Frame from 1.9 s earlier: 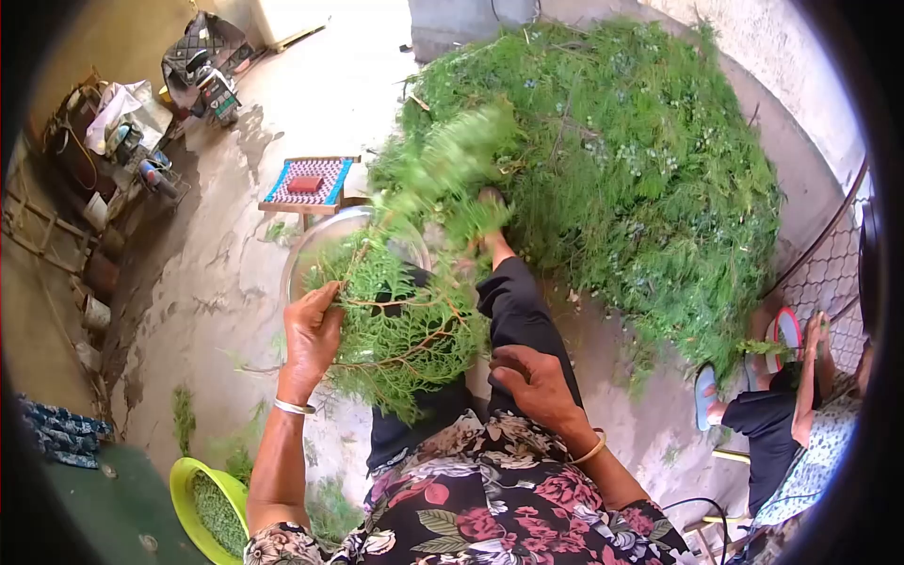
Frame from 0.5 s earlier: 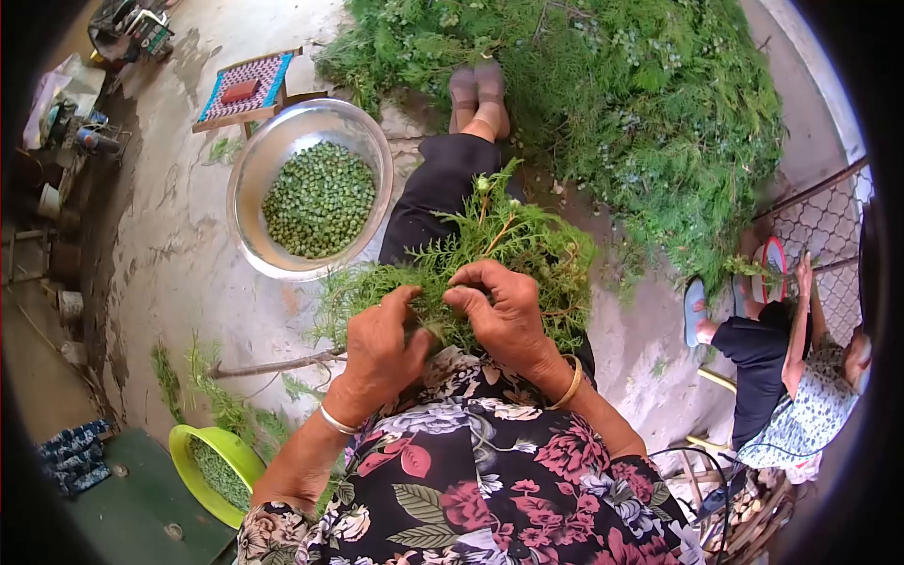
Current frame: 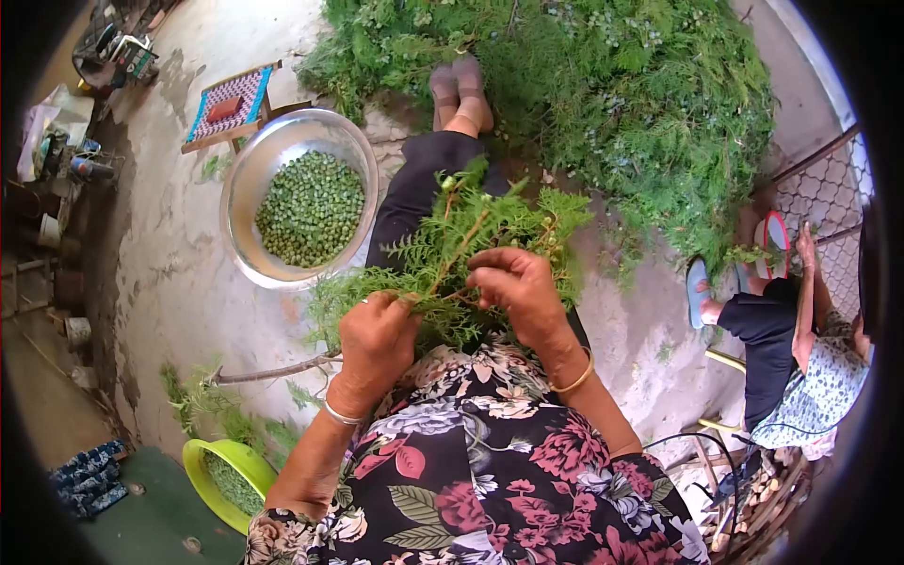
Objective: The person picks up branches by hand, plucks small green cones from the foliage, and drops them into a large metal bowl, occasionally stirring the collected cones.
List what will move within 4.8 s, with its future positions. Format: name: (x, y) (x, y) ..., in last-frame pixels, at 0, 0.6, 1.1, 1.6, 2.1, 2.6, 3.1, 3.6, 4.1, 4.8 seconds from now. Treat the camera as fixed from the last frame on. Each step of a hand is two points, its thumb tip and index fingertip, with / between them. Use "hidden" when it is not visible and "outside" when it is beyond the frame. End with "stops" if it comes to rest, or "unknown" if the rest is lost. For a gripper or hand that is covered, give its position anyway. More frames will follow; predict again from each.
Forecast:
leafy cypress branch: (445, 275) (457, 261) (447, 261) (429, 279) (406, 288) (420, 280) (439, 279) (443, 278) (472, 285) (452, 294)
left hand: (411, 318)/(412, 301) (478, 283)/(465, 280) (493, 291)/(485, 298) (474, 363)/(484, 347) (458, 371)/(451, 355) (442, 252)/(430, 243) (438, 252)/(443, 254) (443, 265)/(449, 266) (468, 243)/(469, 241) (446, 245)/(448, 242)
right hand: (486, 268)/(480, 267) (462, 296)/(463, 298) (500, 282)/(517, 253) (626, 207)/(610, 224) (421, 235)/(434, 229) (448, 231)/(459, 231) (453, 241)/(459, 235) (484, 221)/(477, 233) (530, 208)/(516, 214) (475, 266)/(468, 256)

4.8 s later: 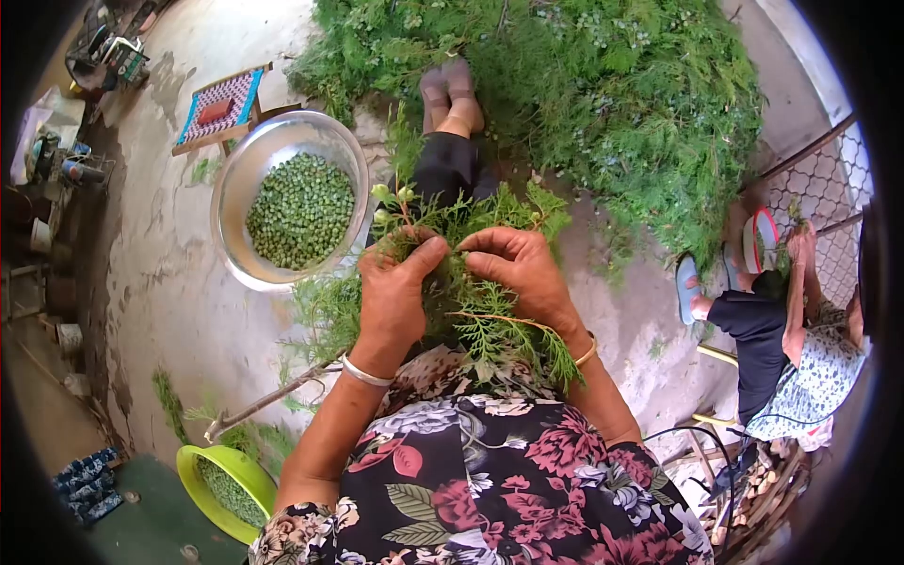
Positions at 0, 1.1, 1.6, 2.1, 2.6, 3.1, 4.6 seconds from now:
leafy cypress branch: (445, 290) (441, 291) (448, 305) (442, 309) (445, 301) (402, 306) (439, 268)
left hand: (438, 241)/(441, 238) (444, 259)/(452, 270) (443, 263)/(455, 285) (472, 283)/(467, 290) (481, 303)/(465, 308) (493, 320)/(471, 322) (391, 273)/(384, 237)
right hand: (468, 262)/(460, 252) (534, 215)/(518, 225) (483, 245)/(471, 247) (509, 232)/(506, 240) (539, 242)/(536, 256) (519, 247)/(529, 256) (397, 371)/(401, 343)

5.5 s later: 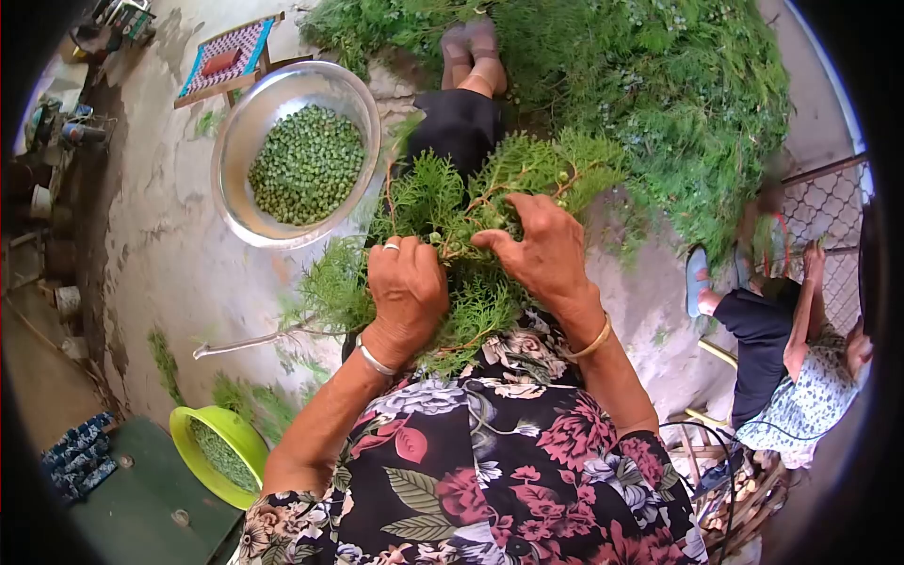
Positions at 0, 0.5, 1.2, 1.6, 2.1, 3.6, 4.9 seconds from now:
leafy cypress branch: (445, 247) (442, 250) (449, 230) (459, 235) (458, 238) (439, 240) (442, 231)
left hand: (429, 263)/(429, 261) (445, 279)/(437, 273) (459, 240)/(453, 248) (462, 245)/(454, 248) (448, 235)/(444, 240) (429, 239)/(433, 241) (428, 232)/(430, 235)
right hand: (486, 232)/(516, 212) (495, 222)/(506, 219) (479, 240)/(498, 238) (485, 246)/(496, 253) (515, 307)/(473, 276) (501, 214)/(485, 212) (484, 236)/(485, 233)

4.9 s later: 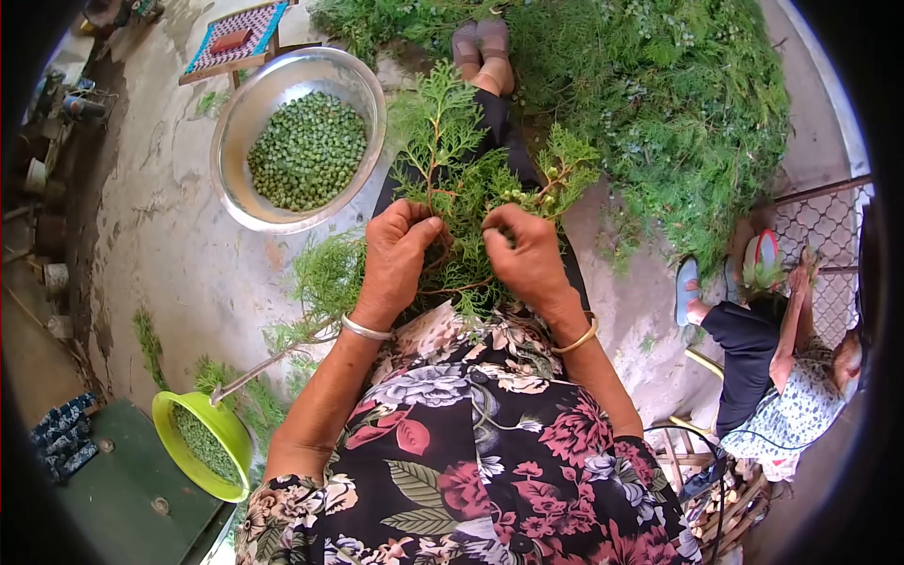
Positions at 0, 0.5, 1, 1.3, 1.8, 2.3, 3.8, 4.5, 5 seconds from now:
leafy cypress branch: (452, 219) (445, 218) (449, 219) (435, 209) (435, 209) (435, 209) (380, 207) (379, 201) (375, 196)
handful of small green cones: hidden hidden (511, 235) (522, 240) (530, 247) (543, 210) hidden hidden hidden
left hand: (438, 219)/(439, 223) (433, 223)/(436, 222) (456, 207)/(451, 174) (504, 246)/(507, 220) (496, 259)/(490, 262) (401, 256)/(406, 251) (306, 191)/(302, 199) (292, 185)/(292, 188) (292, 171)/(293, 175)
right hand: (492, 228)/(493, 225) (467, 256)/(467, 245) (518, 230)/(512, 229) (534, 230)/(524, 230) (539, 215)/(519, 242) (571, 190)/(546, 184) (355, 201)/(345, 169) (346, 196)/(342, 184) (345, 195)/(341, 183)

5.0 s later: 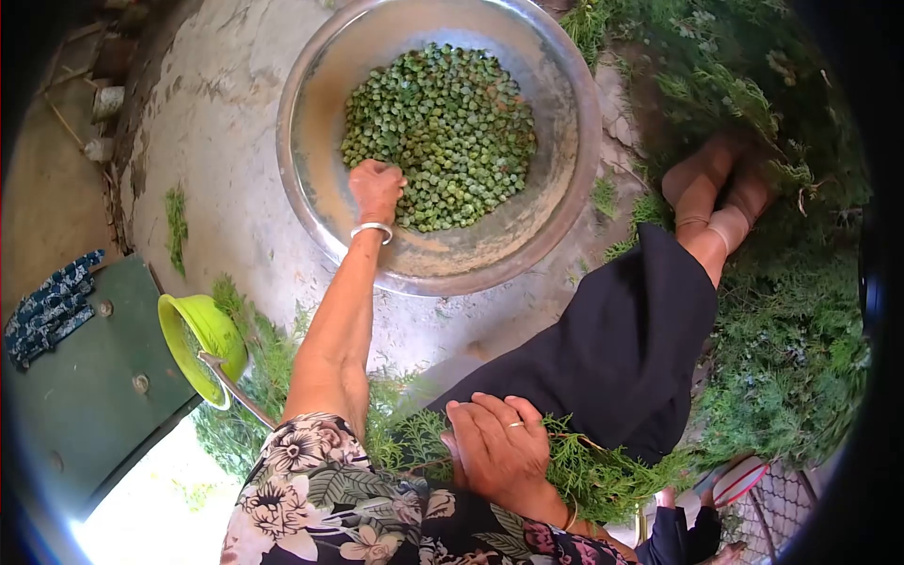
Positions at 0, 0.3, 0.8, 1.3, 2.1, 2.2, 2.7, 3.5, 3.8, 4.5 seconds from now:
left hand: (401, 169)/(402, 174) (391, 146)/(388, 132) (398, 93)/(393, 91) (374, 142)/(378, 139) (408, 134)/(411, 137) (421, 117)/(420, 118) (511, 158)/(506, 153) (520, 153)/(513, 152) (464, 140)/(467, 138) (407, 91)/(399, 93)
right hand: (452, 432)/(456, 407) (453, 428)/(457, 402) (453, 420)/(458, 398) (450, 424)/(456, 401) (450, 421)/(459, 397) (450, 419)/(457, 396) (450, 419)/(458, 394) (450, 419)/(458, 394) (450, 418)/(458, 394) (450, 411)/(458, 386)

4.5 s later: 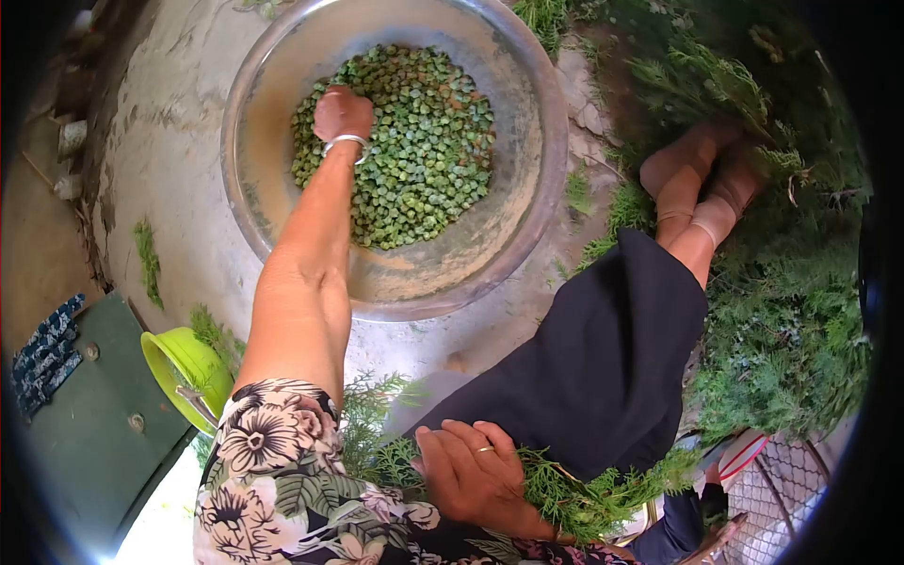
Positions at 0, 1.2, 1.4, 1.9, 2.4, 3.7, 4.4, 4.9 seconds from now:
leafy cypress branch: (480, 473) (519, 543) stops
bunch of small green sprigs: hidden hidden outside outside outside outside outside (260, 430)

